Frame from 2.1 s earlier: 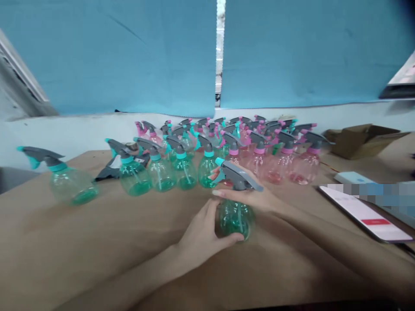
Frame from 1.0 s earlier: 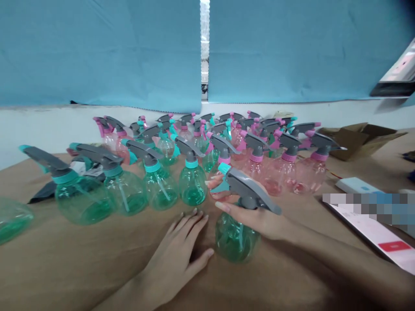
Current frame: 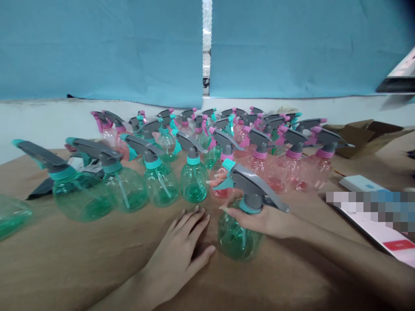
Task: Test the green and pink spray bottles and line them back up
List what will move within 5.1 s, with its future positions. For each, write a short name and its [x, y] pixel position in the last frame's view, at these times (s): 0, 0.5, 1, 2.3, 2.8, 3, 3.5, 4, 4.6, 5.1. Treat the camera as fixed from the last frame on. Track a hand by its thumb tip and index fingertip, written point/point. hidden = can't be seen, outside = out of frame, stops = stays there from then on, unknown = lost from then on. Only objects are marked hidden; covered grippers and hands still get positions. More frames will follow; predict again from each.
right hand: [226, 208]/[225, 207] [228, 209]/[224, 208] [237, 210]/[230, 204] [232, 208]/[226, 206] [232, 208]/[227, 204] [232, 208]/[227, 202] [237, 211]/[224, 209] [232, 207]/[216, 200] [234, 209]/[227, 202] [233, 206]/[226, 204]

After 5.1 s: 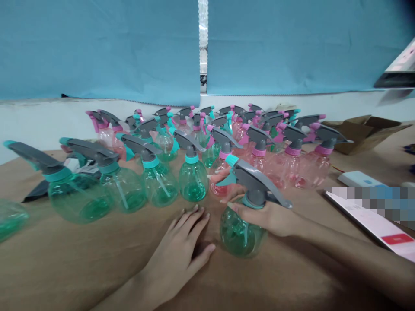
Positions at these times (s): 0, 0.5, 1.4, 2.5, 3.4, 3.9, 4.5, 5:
green spray bottle with grey trigger head: [243, 220] [243, 220] [244, 218] [244, 219] [247, 220] [244, 217] [232, 224] [150, 258]
right hand: [232, 205]/[225, 202] [231, 205]/[225, 201] [232, 204]/[226, 200] [231, 203]/[227, 202] [238, 207]/[231, 205] [231, 203]/[223, 195] [213, 210]/[208, 197] [92, 273]/[113, 211]

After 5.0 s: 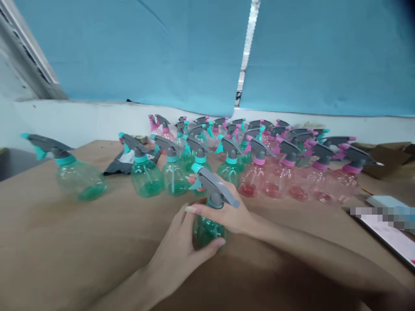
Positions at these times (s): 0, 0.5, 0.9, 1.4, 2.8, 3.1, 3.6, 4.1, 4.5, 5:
green spray bottle with grey trigger head: [210, 219] [129, 218] [105, 189] [108, 182] [116, 174] stops
green spray bottle with grey trigger head: [145, 174] [145, 174] [142, 177] [147, 177] [245, 219] [258, 217] [268, 214] stops
left hand: [217, 237]/[207, 202] [135, 233]/[124, 207] [109, 196]/[98, 180] [112, 187]/[103, 171] [261, 247]/[245, 200] [274, 244]/[258, 199] [252, 246]/[247, 204] [247, 243]/[247, 208] [247, 243]/[244, 212] [247, 242]/[244, 213]
right hand: [189, 212]/[191, 182] [120, 237]/[134, 184] [117, 150]/[133, 137] [124, 151]/[138, 152] [239, 208]/[237, 184] [261, 195]/[256, 178] [270, 193]/[270, 183] [268, 193]/[262, 178] [268, 193]/[261, 178] [267, 193]/[272, 199]

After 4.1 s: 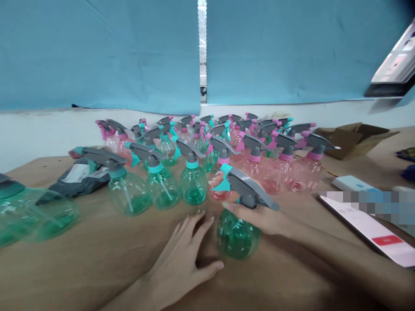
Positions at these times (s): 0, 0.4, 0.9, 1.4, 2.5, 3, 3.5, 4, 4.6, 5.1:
right hand: [228, 205]/[218, 188] [226, 206]/[217, 189] [227, 205]/[231, 213] [227, 205]/[232, 212] [226, 204]/[226, 210] [226, 204]/[224, 204] unknown

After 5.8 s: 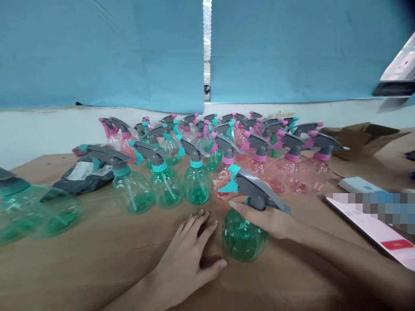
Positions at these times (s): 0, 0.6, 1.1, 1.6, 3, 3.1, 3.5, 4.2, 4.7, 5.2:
green spray bottle with grey trigger head: [245, 226] [246, 227] [246, 227] [247, 226] [249, 227] [249, 227] [241, 229] outside [52, 227] [34, 223]
green spray bottle with grey trigger head: [132, 185] [132, 185] [132, 185] [132, 185] [132, 185] [132, 185] [132, 185] [132, 185] [131, 194] [129, 201]
left hand: [222, 263]/[218, 224] [222, 263]/[219, 225] [222, 263]/[219, 225] [221, 262]/[219, 225] [222, 262]/[219, 225] [222, 262]/[219, 225] [221, 260]/[220, 218] [100, 286]/[90, 251] [86, 220]/[68, 201] [78, 220]/[43, 195]
right hand: [232, 204]/[228, 205] [232, 204]/[229, 207] [232, 204]/[233, 212] [237, 204]/[235, 202] [236, 203]/[239, 201] [236, 204]/[236, 201] [223, 202]/[215, 183] outside/[50, 239] [93, 173]/[117, 155] [89, 177]/[120, 178]

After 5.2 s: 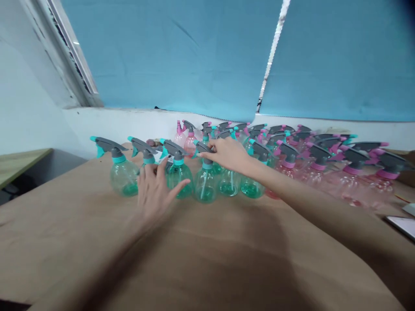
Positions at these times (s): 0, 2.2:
green spray bottle with grey trigger head: [179, 175] [222, 163]
green spray bottle with grey trigger head: [207, 178] [303, 211]
left hand: [188, 181]/[170, 161] [290, 237]/[278, 207]
right hand: [200, 154]/[212, 159] [307, 189]/[297, 176]

